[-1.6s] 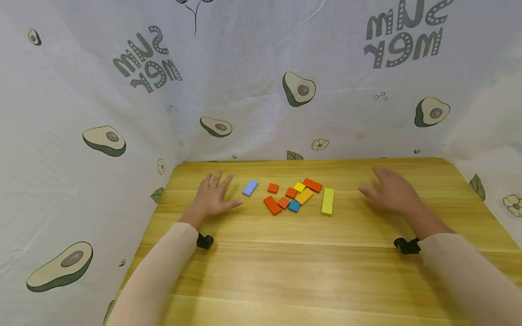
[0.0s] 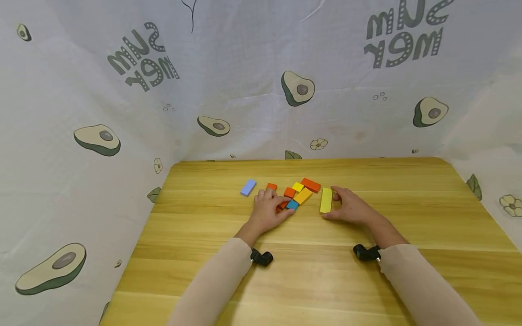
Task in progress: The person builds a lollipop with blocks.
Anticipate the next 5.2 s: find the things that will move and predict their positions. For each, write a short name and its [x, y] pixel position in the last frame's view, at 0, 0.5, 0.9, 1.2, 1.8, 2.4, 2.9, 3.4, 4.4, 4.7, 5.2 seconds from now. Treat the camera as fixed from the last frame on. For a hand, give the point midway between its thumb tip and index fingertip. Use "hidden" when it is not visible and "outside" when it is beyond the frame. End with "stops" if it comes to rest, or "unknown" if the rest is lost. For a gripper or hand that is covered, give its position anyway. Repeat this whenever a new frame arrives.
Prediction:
long yellow block: [326, 200] [324, 203] [313, 212] [300, 225] [290, 237] [290, 238] stops
blue square block: [292, 206] [292, 205] [292, 205] [292, 205] [292, 206] [292, 206] [288, 205] [284, 217] stops
left hand: [303, 206] [302, 206] [301, 205] [302, 204] [301, 205] [302, 207] [297, 207] [294, 219] [294, 218] [299, 226] [301, 228]
right hand: [337, 202] [334, 205] [323, 214] [309, 228] [301, 241] [302, 240] [301, 242] stops

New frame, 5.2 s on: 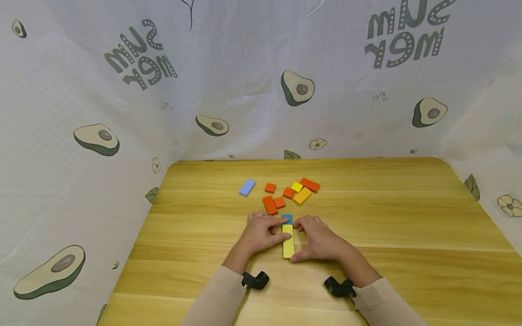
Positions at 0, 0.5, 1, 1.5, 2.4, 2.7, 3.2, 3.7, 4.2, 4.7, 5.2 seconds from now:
red rectangular block: [310, 186] [310, 186] [310, 184] [314, 186] [290, 209] [283, 216] [285, 211] stops
right hand: [301, 246] [327, 194] [328, 188] [333, 188] [308, 210] [302, 215] stops

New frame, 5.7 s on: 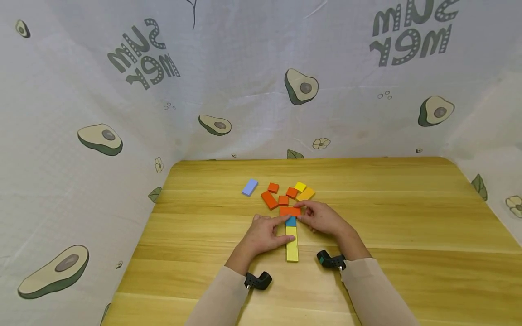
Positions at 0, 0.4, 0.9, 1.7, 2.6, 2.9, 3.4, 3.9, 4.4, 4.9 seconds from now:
right hand: [306, 214] [305, 211] [295, 199] [295, 203] [303, 194] [305, 195] [307, 194] [308, 201] stops

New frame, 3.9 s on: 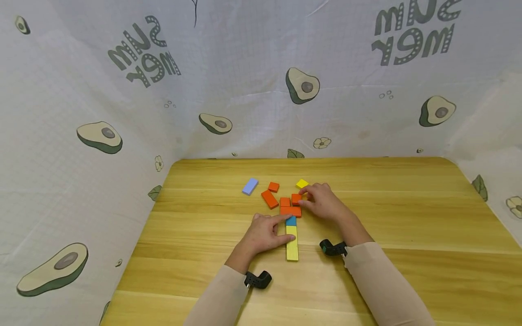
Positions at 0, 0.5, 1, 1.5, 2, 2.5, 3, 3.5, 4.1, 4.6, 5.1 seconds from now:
right hand: [309, 200] [308, 199] [308, 199] [308, 203] [307, 202] [312, 194] [323, 192] [322, 195] [320, 198] stops

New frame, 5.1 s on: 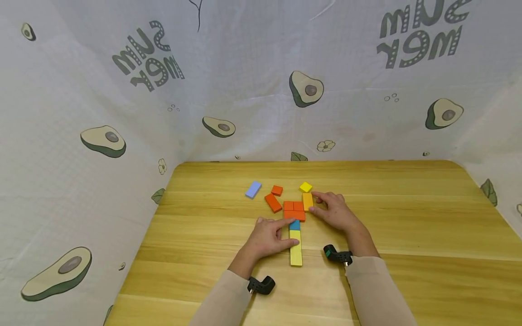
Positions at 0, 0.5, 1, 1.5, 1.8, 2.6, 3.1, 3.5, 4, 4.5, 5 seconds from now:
left hand: [308, 232] [294, 212] [280, 200] [283, 198] stops
right hand: [321, 202] [321, 201] [321, 201] [321, 201] [321, 201] [321, 202] [321, 202] [321, 201] [314, 193] [297, 192] [298, 192]

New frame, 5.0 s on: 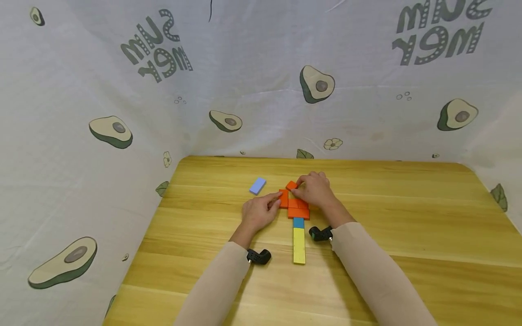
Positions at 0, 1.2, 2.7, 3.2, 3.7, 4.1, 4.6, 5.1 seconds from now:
yellow square block: hidden hidden [312, 183] [312, 182] [307, 181] [302, 189] [303, 192] [303, 194]
right hand: [304, 190] [305, 193] [326, 182] [324, 185] [319, 184] [314, 191] stops

